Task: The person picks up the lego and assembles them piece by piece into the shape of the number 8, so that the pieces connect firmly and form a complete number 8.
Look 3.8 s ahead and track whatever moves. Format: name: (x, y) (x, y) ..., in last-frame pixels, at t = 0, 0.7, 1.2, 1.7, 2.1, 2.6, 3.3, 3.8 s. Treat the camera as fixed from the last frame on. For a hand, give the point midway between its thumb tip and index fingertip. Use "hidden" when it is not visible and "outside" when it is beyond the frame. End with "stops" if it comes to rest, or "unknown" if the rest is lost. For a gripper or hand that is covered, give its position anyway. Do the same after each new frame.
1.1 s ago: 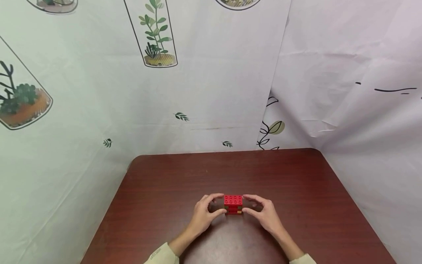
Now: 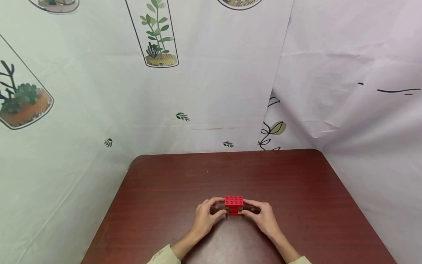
red, green and yellow lego figure 8: (234, 206) (234, 207) (234, 206) (233, 203) (233, 202) (233, 201) stops
left hand: (223, 209) (223, 209) (223, 206) (223, 204) (222, 202) stops
right hand: (239, 209) (239, 209) (239, 207) (239, 204) (238, 203) (238, 202) stops

